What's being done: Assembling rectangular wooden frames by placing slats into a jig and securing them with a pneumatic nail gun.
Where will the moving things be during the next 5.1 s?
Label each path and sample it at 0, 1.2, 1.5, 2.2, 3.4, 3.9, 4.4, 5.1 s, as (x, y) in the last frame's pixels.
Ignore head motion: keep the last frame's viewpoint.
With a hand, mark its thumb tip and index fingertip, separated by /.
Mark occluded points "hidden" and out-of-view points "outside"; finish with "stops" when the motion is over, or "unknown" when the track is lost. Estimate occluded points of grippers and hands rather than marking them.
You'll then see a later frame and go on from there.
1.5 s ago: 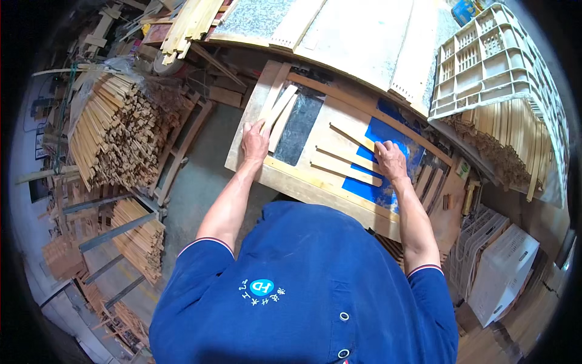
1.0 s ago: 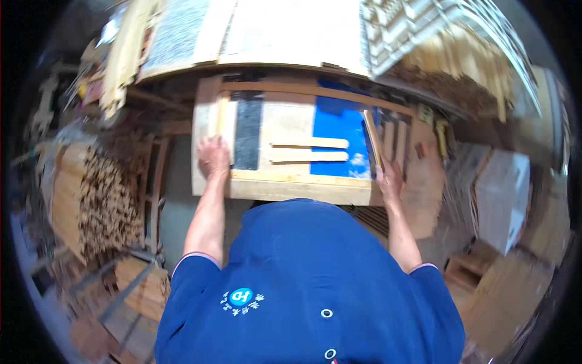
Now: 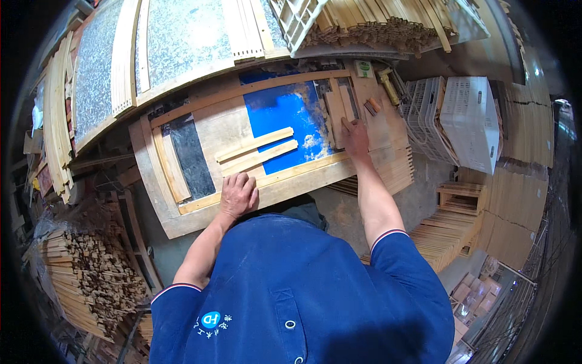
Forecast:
yellow pneumatic nail gun: (388, 86) (396, 84) (366, 80) (358, 83) (358, 144) (167, 124) (167, 119) (195, 210)
left hand: (256, 190)/(254, 181) (286, 175)/(279, 166) (284, 175)/(278, 165) (284, 174)/(276, 164) (292, 171)/(283, 167) (252, 182)/(246, 181) (259, 184)/(253, 183) (269, 177)/(262, 167)
right hand: (344, 128)/(342, 118) (390, 85)/(394, 82) (358, 88)/(365, 91) (357, 89)/(365, 89) (371, 147)/(363, 140) (176, 121)/(189, 116) (182, 117)/(186, 106) (219, 199)/(204, 193)

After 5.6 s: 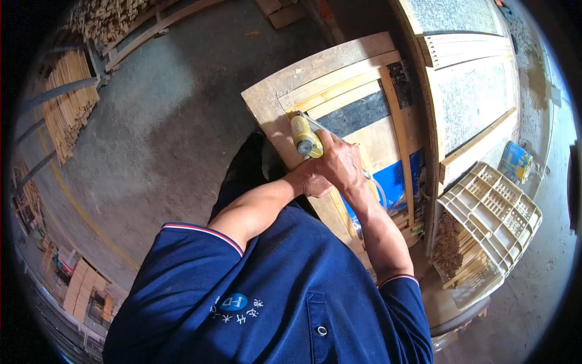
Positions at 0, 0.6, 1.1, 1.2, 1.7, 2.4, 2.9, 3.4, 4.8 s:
yellow pneumatic nail gun: (307, 136) (389, 223) (388, 244) (395, 239) (404, 244) stops
short wooden slat: (336, 89) (336, 89) (336, 89) (336, 89) (336, 89) (337, 73) (429, 185) (315, 259) hidden
short wooden slat: (385, 232) (385, 232) (385, 232) (385, 232) (385, 232) (403, 243) (341, 328) (322, 313) hidden
long wooden rail: (336, 202) (336, 202) (336, 202) (336, 202) (336, 202) (338, 199) (333, 274) (287, 296) hidden
long wooden rail: (402, 146) (402, 146) (402, 146) (402, 146) (402, 146) (405, 161) (384, 259) (339, 276) hidden
left hand: (333, 187)/(338, 178) (321, 177)/(322, 170) (317, 165)/(319, 161) (315, 163)/(317, 161) (315, 163)/(316, 159) (318, 167)/(320, 155) (320, 221)/(326, 208) (278, 270)/(281, 269) (265, 179)/(266, 169)
right hand: (316, 157)/(321, 137) (381, 231)/(389, 226) (382, 249)/(394, 247) (385, 243)/(397, 242) (399, 234)/(406, 232) (407, 188)/(414, 192) (366, 304)/(372, 315) (341, 287)/(340, 286) (306, 252)/(307, 248)

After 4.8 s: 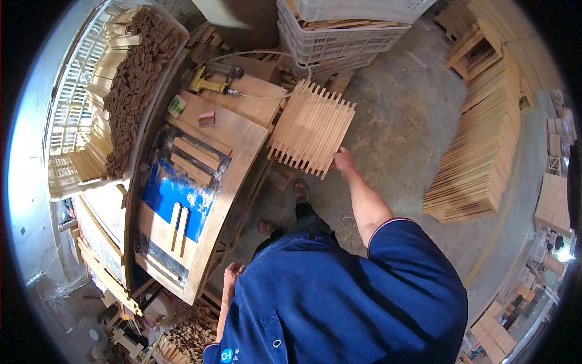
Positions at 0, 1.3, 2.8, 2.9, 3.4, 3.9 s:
long wooden rail: hidden (116, 172) (228, 221) (231, 219) (232, 223) (227, 226)
long wooden rail: hidden hidden (106, 259) (101, 258) (89, 242) (103, 222)
left hand: (243, 266)/(240, 263) (120, 190)/(123, 190) (135, 272)/(134, 268) (121, 263)/(121, 261) (111, 249)/(116, 249) (156, 265)/(151, 263)
right hand: (333, 151)/(332, 148) (324, 223)/(328, 214) (205, 232)/(202, 230) (210, 232)/(205, 229) (207, 227)/(205, 222) (113, 265)/(103, 266)

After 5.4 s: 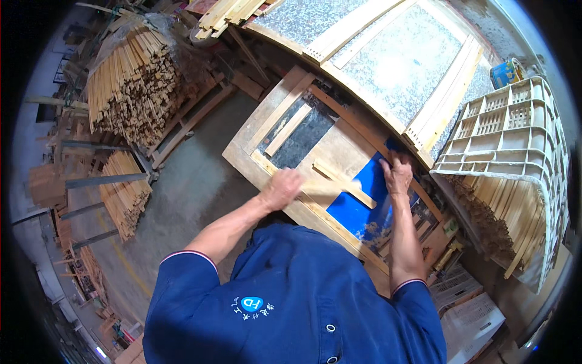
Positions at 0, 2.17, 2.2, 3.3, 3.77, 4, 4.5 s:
yellow pneumatic nail gun: (447, 258) (447, 258) (447, 258) (450, 250) (437, 229) (437, 228) (388, 277)
short wooden slat: (345, 185) (412, 231) (412, 232) (405, 240) stops
short wooden slat: (323, 188) (283, 123) stops
left hand: (299, 189)/(302, 180) (321, 210)/(325, 201) (321, 210)/(325, 201) (330, 209)/(335, 196) stops
right hand: (380, 161)/(391, 150) (402, 236)/(409, 229) (402, 236)/(409, 229) (447, 251)/(449, 249) (433, 232)/(435, 238) (434, 233)/(436, 237) (393, 289)/(397, 276)

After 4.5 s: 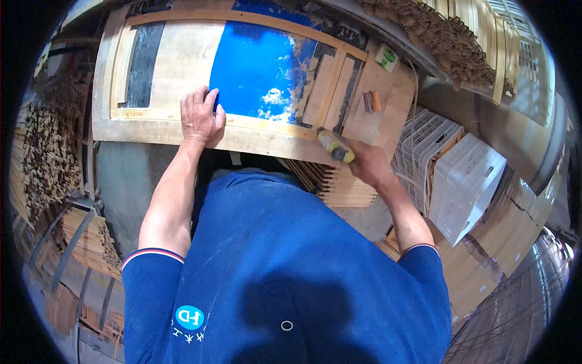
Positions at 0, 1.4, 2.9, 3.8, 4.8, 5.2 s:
yellow pneumatic nail gun: (336, 147) (139, 12) (120, 117) (342, 87) (404, 87) (404, 87)
left hand: (219, 106)/(215, 90) (188, 104)/(182, 103) (199, 110)/(201, 95) (184, 111)/(179, 105) (171, 108)/(170, 104) (175, 105)/(172, 104)
right hand: (350, 159)/(347, 141) (148, 17)/(156, 14) (140, 108)/(139, 101) (340, 107)/(353, 95) (370, 77)/(382, 62) (276, 44)/(297, 26)

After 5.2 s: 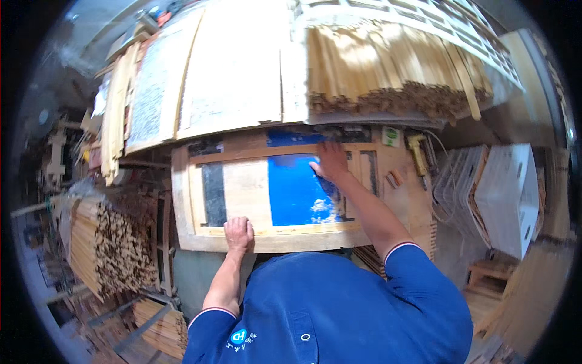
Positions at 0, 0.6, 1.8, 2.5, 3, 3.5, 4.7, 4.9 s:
short wooden slat: (356, 173) (383, 228) hidden hidden hidden hidden hidden hidden
short wooden slat: (195, 196) (171, 207) hidden hidden hidden hidden hidden hidden
long wooden rail: (284, 229) (279, 242) hidden hidden hidden hidden hidden hidden
long wooden rail: (284, 150) (288, 165) (405, 278) (402, 269) hidden hidden hidden hidden
long wooden rail: hidden hidden hidden hidden (237, 61) (247, 71) (273, 230) (269, 232)
left hand: (249, 223)/(247, 222) (263, 239)/(250, 233) (341, 289)/(346, 280) (285, 259)/(282, 249) (245, 111)/(239, 100) (249, 97)/(255, 98) (185, 176)/(189, 172) (165, 133)/(165, 128)
right hand: (312, 162)/(321, 142) (358, 193)/(370, 179) (400, 277)/(402, 274) (403, 265)/(399, 260) (392, 272)/(391, 272) (369, 286)/(372, 283) (313, 225)/(319, 224) (307, 228)/(312, 227)

